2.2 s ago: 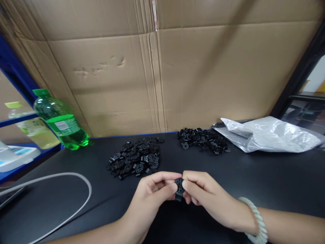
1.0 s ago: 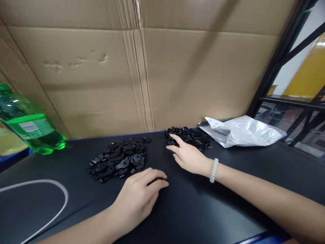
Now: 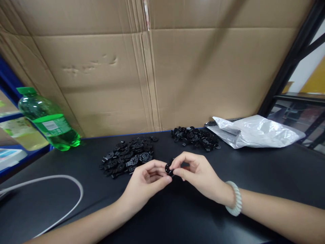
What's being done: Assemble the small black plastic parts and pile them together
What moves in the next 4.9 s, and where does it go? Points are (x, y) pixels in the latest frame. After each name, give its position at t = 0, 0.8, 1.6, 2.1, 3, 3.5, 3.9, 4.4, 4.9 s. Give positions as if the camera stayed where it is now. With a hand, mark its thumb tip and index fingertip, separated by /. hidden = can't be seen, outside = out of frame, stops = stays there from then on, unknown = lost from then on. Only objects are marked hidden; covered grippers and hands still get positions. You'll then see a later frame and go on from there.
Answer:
small black plastic part: (169, 169) (173, 185) (171, 181) (173, 186) (173, 187) (164, 169) hidden hidden hidden
small black plastic part: hidden (174, 161) (174, 161) (174, 161) (174, 161) (174, 161) (174, 161) (171, 171) (171, 177)
left hand: (171, 178)/(170, 168) (164, 191)/(176, 188) (166, 196)/(176, 193) (178, 190)/(172, 190) (172, 182)/(173, 196) (161, 167)/(162, 176) (133, 147)/(135, 146) (177, 186)/(172, 172) (171, 178)/(170, 188)
right hand: (173, 171)/(174, 170) (178, 186)/(178, 192) (170, 178)/(178, 192) (170, 177)/(176, 186) (172, 178)/(182, 192) (177, 167)/(178, 179) (181, 157)/(179, 155) (175, 168)/(174, 172) (173, 170)/(178, 175)

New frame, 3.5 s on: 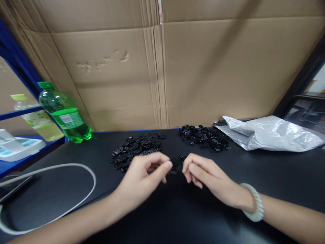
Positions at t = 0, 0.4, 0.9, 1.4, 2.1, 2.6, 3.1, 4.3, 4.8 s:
small black plastic part: (183, 159) (183, 159) (181, 168) (182, 174) (175, 167) (140, 142) hidden hidden hidden
small black plastic part: hidden hidden hidden hidden hidden hidden hidden (183, 168) (184, 175)
left hand: (172, 163)/(172, 172) (142, 142)/(143, 142) (187, 183)/(181, 169) (181, 175)/(180, 184) (174, 165)/(175, 170) (137, 140)/(141, 141) (179, 188)/(193, 182) (186, 176)/(183, 166) (184, 172)/(186, 173)
right hand: (188, 164)/(189, 177) (190, 155)/(188, 152) (186, 165)/(184, 170) (184, 168)/(189, 172) (186, 164)/(185, 173) (184, 163)/(185, 178) (190, 157)/(191, 170) (189, 169)/(188, 174) (186, 172)/(191, 183)

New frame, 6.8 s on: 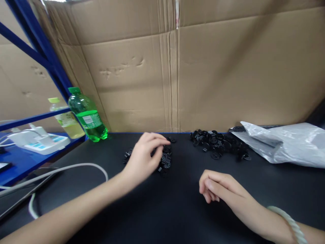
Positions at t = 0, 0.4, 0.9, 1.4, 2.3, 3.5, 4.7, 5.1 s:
small black plastic part: hidden (221, 152) (212, 155) (198, 178) (202, 189) (142, 141) hidden hidden
small black plastic part: hidden hidden hidden hidden hidden hidden (239, 153) (204, 180)
left hand: (161, 146)/(169, 145) (193, 194)/(212, 197) (194, 191)/(206, 188) (192, 174)/(192, 177) (200, 187)/(204, 187) (140, 138)/(145, 140) (196, 190)/(206, 181) (202, 189)/(200, 180)
right hand: (202, 178)/(204, 196) (226, 152)/(226, 154) (219, 152)/(226, 158) (199, 200)/(209, 193) (206, 190)/(207, 191) (203, 180)/(201, 195) (238, 151)/(238, 151) (210, 181)/(211, 181)

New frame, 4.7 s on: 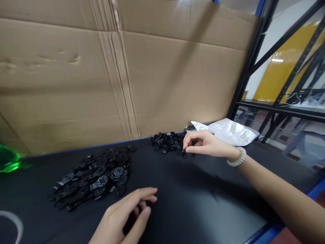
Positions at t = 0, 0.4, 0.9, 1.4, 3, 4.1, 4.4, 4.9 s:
small black plastic part: (184, 153) (153, 192) (151, 202) (150, 205) hidden hidden hidden hidden
small black plastic part: hidden hidden hidden hidden (196, 148) (151, 199) (155, 202) (155, 211)
left hand: (147, 206)/(157, 192) (151, 203)/(152, 192) (151, 202)/(150, 205) (151, 202)/(149, 209) (144, 211)/(156, 196) (150, 202)/(157, 190) (150, 204)/(160, 194) (154, 208)/(161, 198)
right hand: (184, 152)/(184, 152) (156, 192)/(160, 191) (152, 200)/(155, 203) (151, 200)/(161, 208) (200, 149)/(194, 149) (152, 201)/(160, 200) (151, 200)/(162, 209) (151, 204)/(164, 217)

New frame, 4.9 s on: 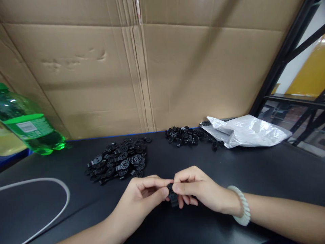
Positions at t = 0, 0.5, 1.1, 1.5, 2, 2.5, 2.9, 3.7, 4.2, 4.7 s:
small black plastic part: hidden hidden hidden hidden (218, 141) (193, 143) (170, 192) (170, 192) (169, 194) hidden
left hand: (172, 191)/(178, 184) (131, 151)/(135, 149) (121, 156)/(137, 152) (162, 195)/(175, 202) unknown
right hand: (170, 187)/(181, 201) (172, 180)/(165, 189) (169, 185)/(164, 196) (178, 203)/(174, 211) (226, 139)/(216, 139) (200, 148)/(196, 145) (175, 192)/(171, 193) (169, 191)/(176, 191) (169, 191)/(174, 196) (169, 182)/(168, 191)

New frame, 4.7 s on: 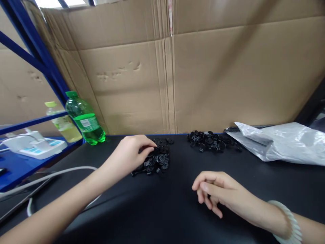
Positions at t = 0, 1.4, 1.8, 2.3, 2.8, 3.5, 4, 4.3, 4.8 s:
small black plastic part: hidden (220, 143) (196, 177) (198, 199) (196, 197) (189, 192) hidden hidden hidden
left hand: (154, 149)/(159, 150) (190, 195)/(201, 190) (191, 178)/(190, 172) (206, 206)/(199, 188) (201, 197)/(194, 192) (190, 186)/(187, 187) (135, 150)/(145, 148) (173, 185)/(189, 179) (188, 199)/(202, 194)
right hand: (198, 184)/(195, 193) (224, 142)/(224, 145) (209, 179)/(205, 180) (206, 189)/(200, 195) (195, 190)/(201, 208) (194, 192)/(198, 204) (195, 189)/(189, 187) (201, 177)/(197, 175) (206, 154)/(203, 155)

